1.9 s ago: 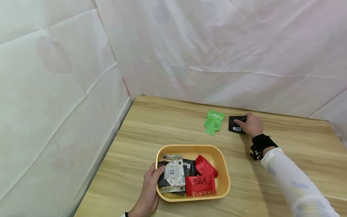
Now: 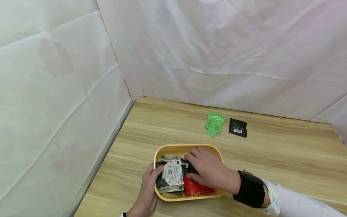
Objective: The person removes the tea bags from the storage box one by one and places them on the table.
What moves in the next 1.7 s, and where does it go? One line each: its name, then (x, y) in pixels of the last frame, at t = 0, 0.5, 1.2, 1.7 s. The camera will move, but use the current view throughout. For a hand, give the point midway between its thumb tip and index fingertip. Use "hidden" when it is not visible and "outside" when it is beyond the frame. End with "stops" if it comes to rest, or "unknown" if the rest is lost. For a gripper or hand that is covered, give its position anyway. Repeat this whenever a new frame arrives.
red tea packet with lettering: (198, 187) (192, 185) (192, 182) (195, 172)
right hand: (186, 169) (192, 184) (196, 186) (198, 176)

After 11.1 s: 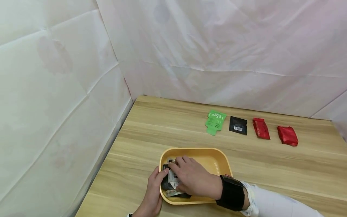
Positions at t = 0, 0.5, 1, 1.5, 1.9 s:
black and white patterned tea packet: (171, 177) (175, 179) (186, 171) (197, 149) (217, 129)
right hand: (172, 179) (177, 177) (185, 167) (199, 141) (221, 121)

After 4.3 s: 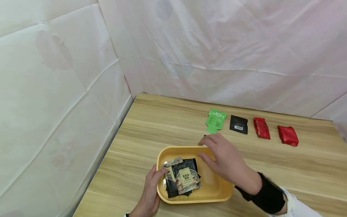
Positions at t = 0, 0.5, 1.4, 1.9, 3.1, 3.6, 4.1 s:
black tea packet with yellow label: (187, 178) (186, 181) (187, 189) (216, 148) (237, 149) (237, 149) hidden
right hand: (199, 152) (186, 179) (190, 190) (218, 146) (241, 144) (241, 139) (223, 137)

